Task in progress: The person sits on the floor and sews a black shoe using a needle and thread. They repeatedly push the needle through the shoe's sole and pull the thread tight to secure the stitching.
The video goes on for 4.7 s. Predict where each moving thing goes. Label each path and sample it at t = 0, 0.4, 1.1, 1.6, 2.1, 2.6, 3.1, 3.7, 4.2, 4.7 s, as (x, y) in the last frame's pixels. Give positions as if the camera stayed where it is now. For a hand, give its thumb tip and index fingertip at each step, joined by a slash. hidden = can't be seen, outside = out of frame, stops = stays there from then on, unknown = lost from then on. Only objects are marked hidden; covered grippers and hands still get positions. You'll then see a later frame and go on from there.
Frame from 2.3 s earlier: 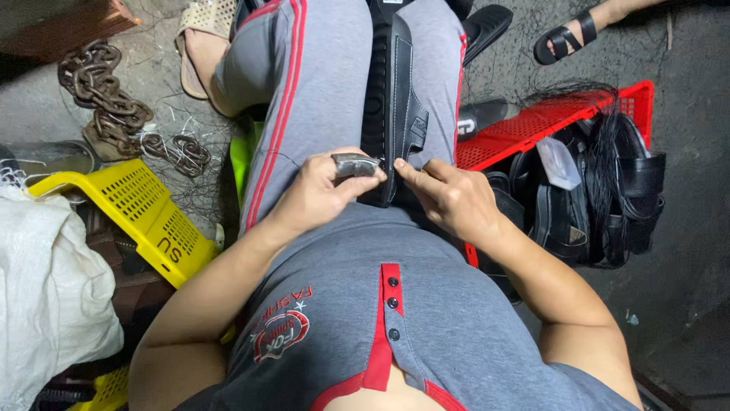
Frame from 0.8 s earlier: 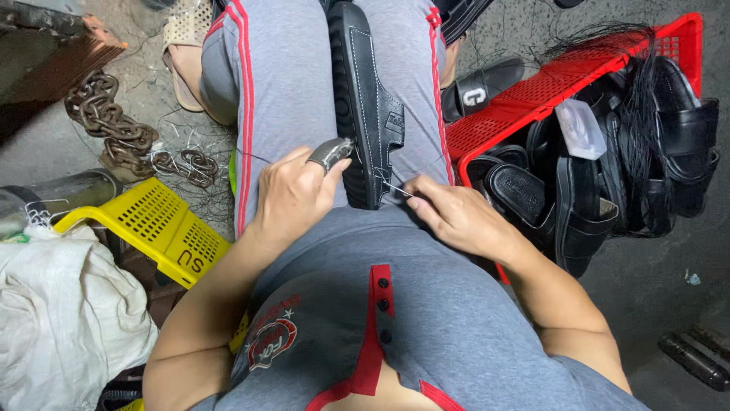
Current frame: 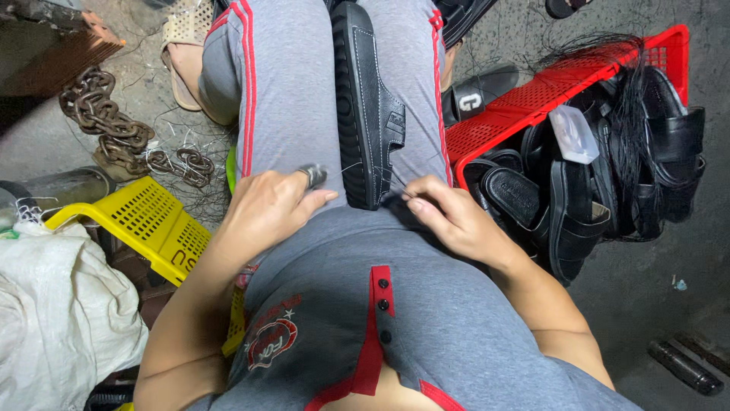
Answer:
wooden-handled sewing awl: (408, 198) (533, 216) (405, 160) (401, 167) (399, 164) (389, 152) (387, 153) (389, 149) (407, 187) (408, 176)
strand of black sewing thread: (379, 183) (426, 200) (358, 134) (381, 147) (358, 131) (358, 131) (338, 170) (344, 158) (370, 151) (384, 159)
left hand: (326, 191)/(304, 197) (326, 169)/(336, 190) outside/(340, 20) (289, 60)/(250, 74) (369, 194)/(346, 97) (369, 192)/(341, 119) (327, 192)/(313, 198) (351, 168)/(343, 170) (303, 145)/(307, 147) (366, 168)/(331, 189)
right hand: (412, 200)/(403, 198) (564, 235)/(516, 195) (379, 181)/(385, 180) (412, 181)/(392, 152) (409, 179)/(379, 153) (393, 171)/(368, 149) (386, 173)/(368, 159) (395, 170)/(370, 157) (418, 193)/(398, 184) (406, 184)/(404, 176)

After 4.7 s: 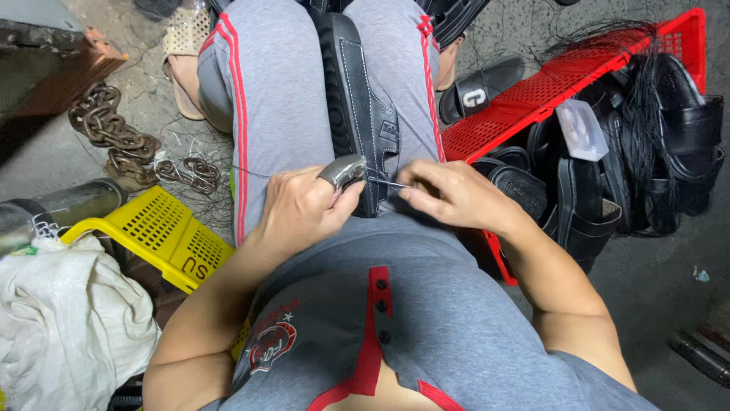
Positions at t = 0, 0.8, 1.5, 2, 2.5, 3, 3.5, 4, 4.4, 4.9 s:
wooden-handled sewing awl: (405, 186) (408, 195) (402, 193) (410, 186) (407, 188) (407, 189) (406, 188) (570, 216) (400, 197) (406, 155)
strand of black sewing thread: (376, 175) (379, 177) (374, 174) (379, 175) (379, 175) (381, 175) (380, 176) (425, 191) (375, 175) (365, 147)
left hand: (360, 182)/(326, 204) (354, 187)/(325, 210) (301, 204)/(277, 222) (321, 215)/(322, 229) (327, 226)/(316, 242) (322, 194)/(317, 180) (317, 195)/(313, 187) (290, 203)/(308, 208) (323, 103)/(336, 139) outside
right hand: (403, 195)/(401, 186) (409, 206)/(406, 197) (401, 202)/(402, 195) (407, 193)/(405, 184) (403, 195)/(400, 187) (411, 201)/(410, 192) (406, 202)/(409, 198) (680, 241)/(661, 239) (392, 200)/(389, 188) (378, 172)/(381, 174)

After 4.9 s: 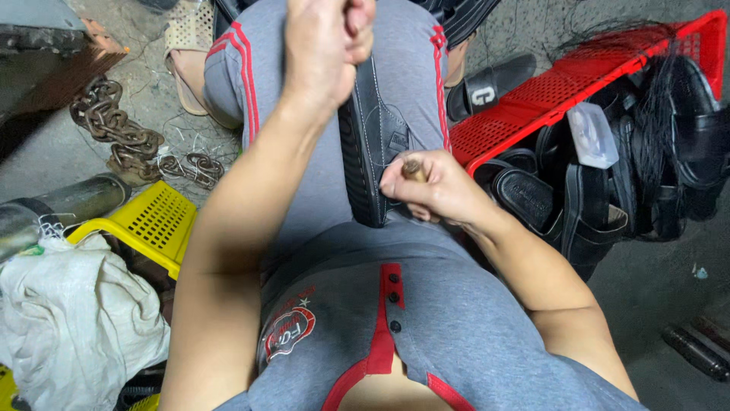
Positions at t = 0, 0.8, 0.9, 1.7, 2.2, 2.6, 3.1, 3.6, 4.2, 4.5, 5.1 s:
black sandal with white stitching: (371, 131) (367, 127) (367, 126) (360, 121) (375, 155) (364, 155) (370, 142) stops
wooden-handled sewing awl: (413, 170) (403, 183) (402, 180) (387, 172) (389, 209) (385, 201) (394, 192) (416, 216) (411, 213) (413, 225) (402, 215)
strand of black sewing thread: (370, 154) (359, 171) (359, 171) (359, 171) (359, 171) (354, 195) (354, 183) (380, 191) (384, 193) (387, 202) (382, 195)
left hand: outside/(352, 9) (376, 211)/(348, 111) (376, 210)/(349, 112) (378, 206)/(345, 103) (361, 232)/(347, 168) (336, 224)/(321, 231) (344, 198)/(346, 195) (330, 162)/(315, 178) (383, 223)/(349, 235) (378, 225)/(337, 240) (315, 163)/(337, 190)
right hand: (383, 187)/(387, 188) (412, 195)/(385, 169) (414, 193)/(385, 168) (380, 190)/(364, 166) (382, 230)/(369, 200) (385, 217)/(370, 203) (392, 209)/(371, 196) (435, 227)/(409, 211) (413, 223)/(403, 209) (414, 230)/(398, 217) (400, 220)/(397, 207)

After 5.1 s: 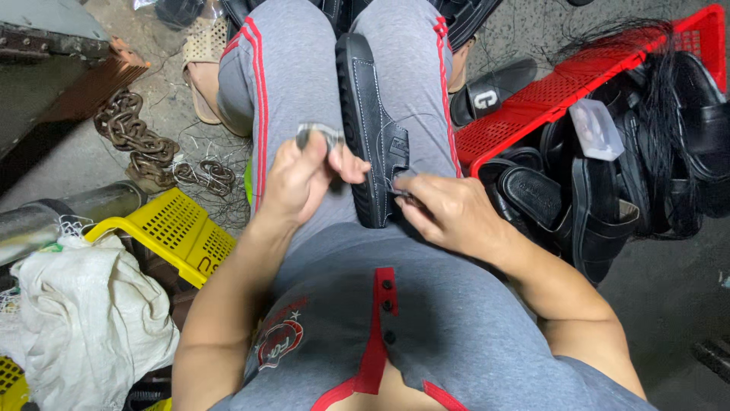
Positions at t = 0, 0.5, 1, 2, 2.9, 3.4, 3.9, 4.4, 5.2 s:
wooden-handled sewing awl: (404, 194) (413, 155) (403, 172) (393, 160) (395, 166) (412, 187) (422, 184) (417, 202) (415, 175)
strand of black sewing thread: (384, 178) (385, 125) (360, 163) (360, 163) (359, 164) (381, 167) (404, 172) (390, 178) (376, 165)
left hand: (317, 136)/(339, 166) outside/(330, 1) (358, 183)/(342, 100) (381, 194)/(349, 101) (350, 168)/(347, 170) (331, 151)/(321, 164) (391, 184)/(361, 195) (370, 198)/(336, 209) (345, 36)/(348, 78)
right hand: (401, 200)/(398, 186) (385, 167)/(388, 167) (411, 190)/(389, 160) (392, 177)/(371, 154) (398, 181)/(376, 170) (435, 195)/(407, 180) (424, 189)/(413, 178) (423, 207)/(408, 202) (392, 193)/(396, 193)

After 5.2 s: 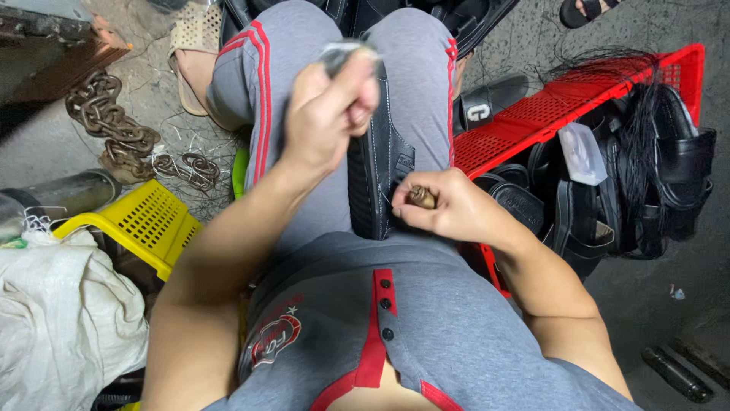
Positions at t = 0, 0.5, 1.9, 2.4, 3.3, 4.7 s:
wooden-handled sewing awl: (420, 196) (404, 188) (394, 176) (401, 176) (424, 199) (412, 177)
strand of black sewing thread: (382, 185) (363, 174) (354, 186) (359, 168) (404, 185) (370, 148)
left hand: (369, 59)/(366, 101) (315, 97)/(277, 68) (341, 198)/(319, 202) (352, 175)/(337, 187) (387, 191)/(355, 207) outside/(396, 10)
right hand: (395, 213)/(399, 213) (415, 200)/(396, 172) (395, 193)/(374, 177) (399, 192)/(379, 177) (428, 211)/(419, 192) (392, 184)/(391, 185)

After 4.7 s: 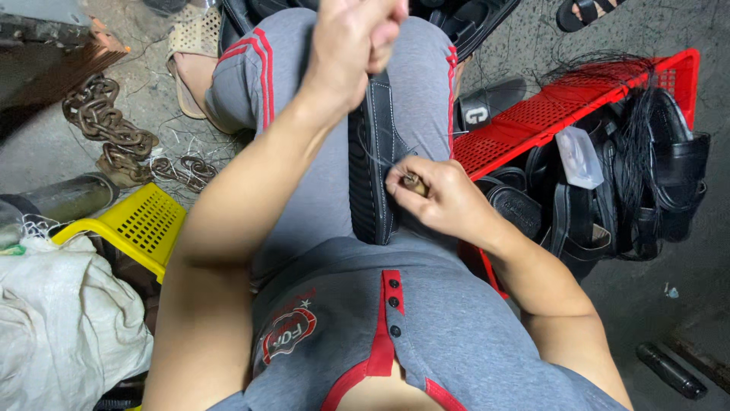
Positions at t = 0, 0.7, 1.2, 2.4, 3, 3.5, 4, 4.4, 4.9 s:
wooden-handled sewing awl: (413, 183) (408, 179) (411, 174) (406, 174) (427, 192) (415, 196) (417, 195) (414, 212) (410, 198)
strand of black sewing thread: (371, 154) (361, 170) (361, 170) (361, 176) (395, 177) (395, 177) (391, 178) (376, 175) (389, 177)
left hand: outside/(398, 16) (370, 204)/(353, 102) (379, 207)/(355, 101) (357, 183)/(353, 187) (381, 182)/(350, 195) (370, 189)/(331, 210) (339, 201)/(302, 210) (335, 189)/(341, 189) (364, 108)/(375, 138)
right hand: (393, 189)/(392, 190) (418, 192)/(390, 167) (427, 196)/(389, 164) (410, 185)/(381, 172) (433, 205)/(422, 192) (417, 205)/(414, 197) (421, 208)/(420, 200) (421, 221)/(414, 218) (409, 201)/(404, 188)

